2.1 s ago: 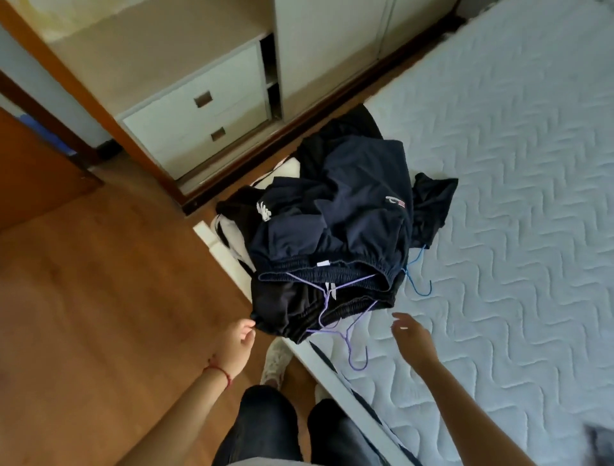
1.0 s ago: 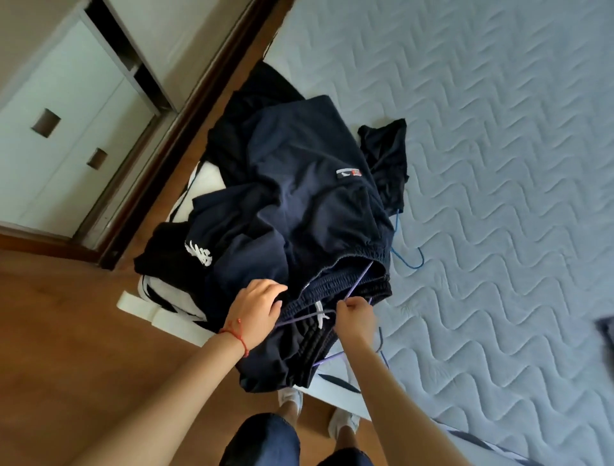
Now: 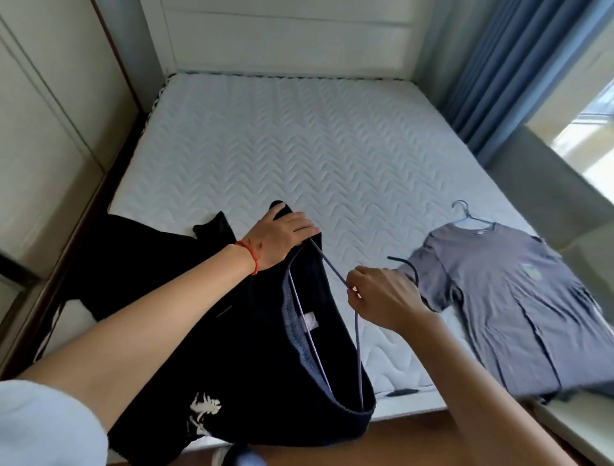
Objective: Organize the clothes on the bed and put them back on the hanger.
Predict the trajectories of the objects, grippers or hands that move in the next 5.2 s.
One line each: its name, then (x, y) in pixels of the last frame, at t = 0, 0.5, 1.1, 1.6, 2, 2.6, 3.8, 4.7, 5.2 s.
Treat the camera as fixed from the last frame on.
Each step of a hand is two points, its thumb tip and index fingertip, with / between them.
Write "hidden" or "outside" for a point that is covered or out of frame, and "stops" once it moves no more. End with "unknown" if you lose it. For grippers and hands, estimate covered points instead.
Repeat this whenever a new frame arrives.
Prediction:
navy shorts on a purple hanger: (261, 351) (446, 368) (441, 299) (424, 266) (412, 259) (377, 268) (391, 270) stops
left hand: (290, 237)/(309, 233) (420, 239)/(411, 236) (399, 209)/(401, 206) (372, 197)/(369, 196) (371, 205)/(366, 204) (348, 206)/(340, 204) (325, 308)/(316, 323) (338, 318)/(342, 321) (325, 309)/(321, 310)
right hand: (349, 280)/(352, 280) (606, 319)/(608, 298) (564, 257)/(562, 255) (515, 216)/(507, 212) (471, 210)/(467, 211) (421, 212)/(420, 214) (446, 327)/(447, 336) (397, 347)/(393, 351) (368, 340)/(368, 330)

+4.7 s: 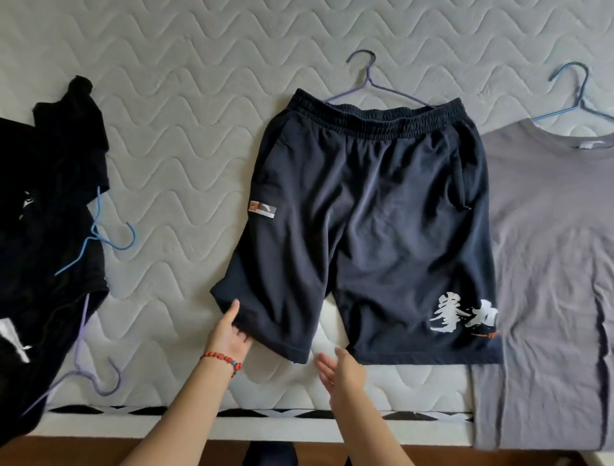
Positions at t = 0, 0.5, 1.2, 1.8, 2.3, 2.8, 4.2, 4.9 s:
navy shorts on a purple hanger: (365, 226) (357, 225) (352, 229) (355, 226) (354, 228) (358, 231) (418, 239) (418, 239)
black Li-Ning T-shirt on a blue hanger: (43, 183) (43, 183) (43, 183) (43, 183) (43, 183) (43, 183) (59, 196) (42, 198)
left hand: (244, 299)/(254, 300) (223, 283)/(225, 277) (182, 302)/(183, 320) (338, 357)/(312, 362) (362, 359)/(318, 362) (331, 368)/(314, 362) (21, 309)/(22, 284) outside
right hand: (334, 352)/(330, 351) (284, 340)/(280, 334) (305, 349)/(307, 360) (439, 349)/(446, 360) (453, 347)/(458, 357) (438, 378)/(436, 386) (67, 277)/(71, 283) (14, 265)/(4, 268)

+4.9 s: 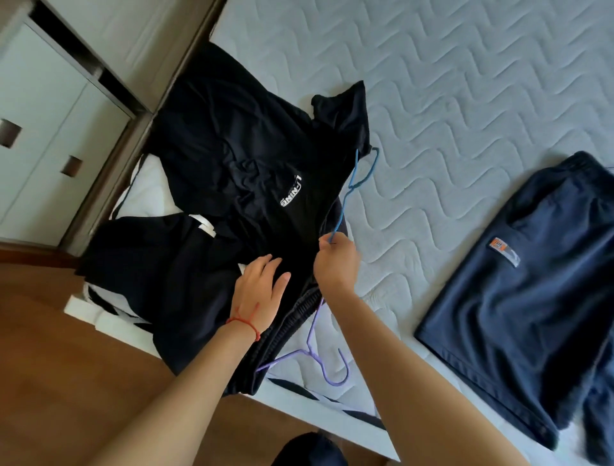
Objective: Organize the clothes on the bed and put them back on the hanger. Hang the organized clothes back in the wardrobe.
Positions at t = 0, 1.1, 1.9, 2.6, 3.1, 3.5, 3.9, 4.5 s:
black Li-Ning T-shirt on a blue hanger: (269, 173) outside hidden hidden hidden hidden outside (496, 288)

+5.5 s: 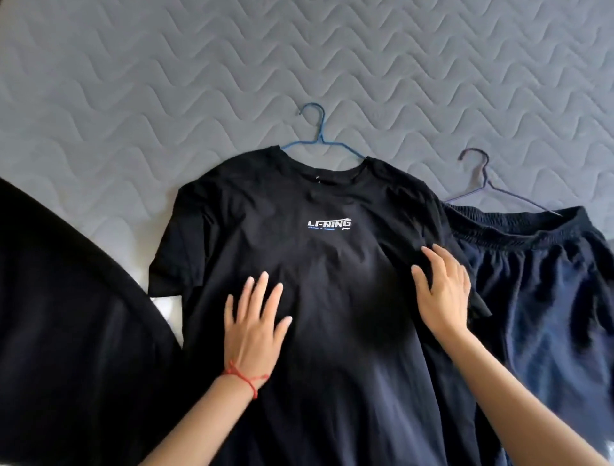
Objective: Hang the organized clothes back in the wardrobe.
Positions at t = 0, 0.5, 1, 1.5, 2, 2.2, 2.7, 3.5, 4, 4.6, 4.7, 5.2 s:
black Li-Ning T-shirt on a blue hanger: (321, 322) (317, 326) (317, 332) (319, 322) (322, 318) (324, 319) (327, 321) (323, 322) (324, 338) (324, 353) (325, 353) (331, 376)
left hand: (288, 318)/(278, 290) (304, 360)/(292, 334) (307, 362)/(295, 333) (199, 279)/(170, 254) (117, 237)/(117, 240) (88, 223)/(105, 246) (90, 241)/(96, 253) (200, 292)/(175, 263) (262, 404)/(252, 366) outside outside outside
right hand: (415, 267)/(425, 248) (459, 285)/(466, 287) (434, 257)/(445, 238) (325, 316)/(332, 287) (327, 317)/(332, 286) (327, 317)/(332, 286) (326, 316)/(331, 286) (326, 316)/(332, 285) (406, 388)/(417, 357) outside outside outside

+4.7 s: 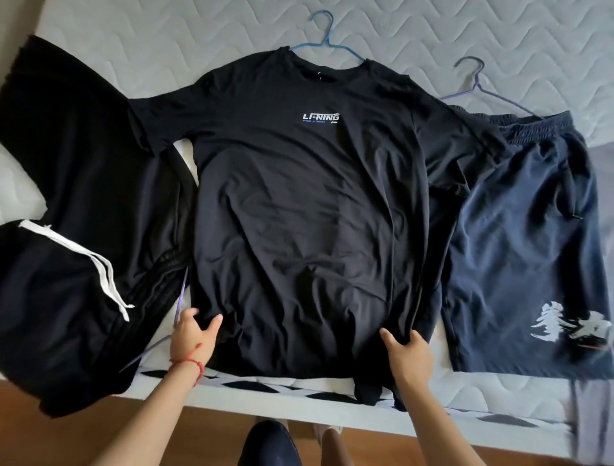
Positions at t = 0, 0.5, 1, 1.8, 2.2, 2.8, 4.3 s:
black Li-Ning T-shirt on a blue hanger: (312, 221) (312, 231) (310, 242) (307, 224) stops
black drawstring sweatpants on a purple hanger: (91, 235) (91, 235) (91, 235) (91, 235) (168, 224) (163, 213) outside
left hand: (218, 317)/(198, 314) (193, 331)/(189, 334) (178, 376)/(167, 359) (111, 401)/(117, 391) (121, 415)/(116, 377) (58, 390)/(43, 372) unknown
right hand: (384, 327)/(395, 335) (398, 358)/(400, 355) (429, 398)/(427, 398) (161, 353)/(165, 343) (149, 345)/(150, 337) (63, 346)/(65, 346) unknown

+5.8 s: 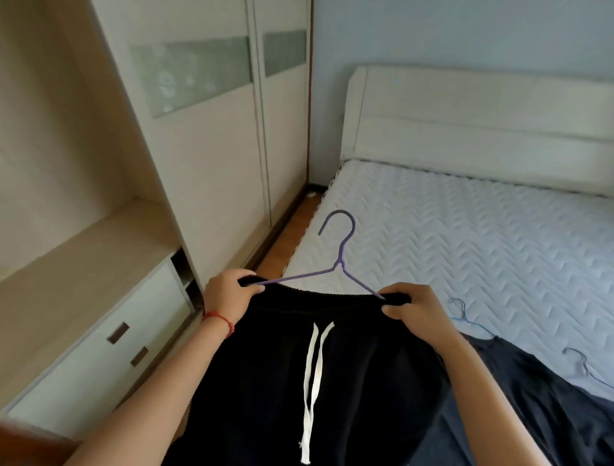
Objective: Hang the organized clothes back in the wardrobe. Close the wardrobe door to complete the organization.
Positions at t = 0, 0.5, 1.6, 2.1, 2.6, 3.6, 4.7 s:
black drawstring sweatpants on a purple hanger: (321, 394) (328, 367) (299, 397) (300, 395) (302, 397) (320, 423) (313, 420)
left hand: (265, 284)/(258, 273) (314, 271)/(306, 267) (247, 375)/(239, 368) (240, 380)/(232, 379) outside/(296, 448) outside outside
right hand: (383, 309)/(374, 297) (381, 290)/(380, 283) (344, 443)/(364, 458) outside outside outside outside

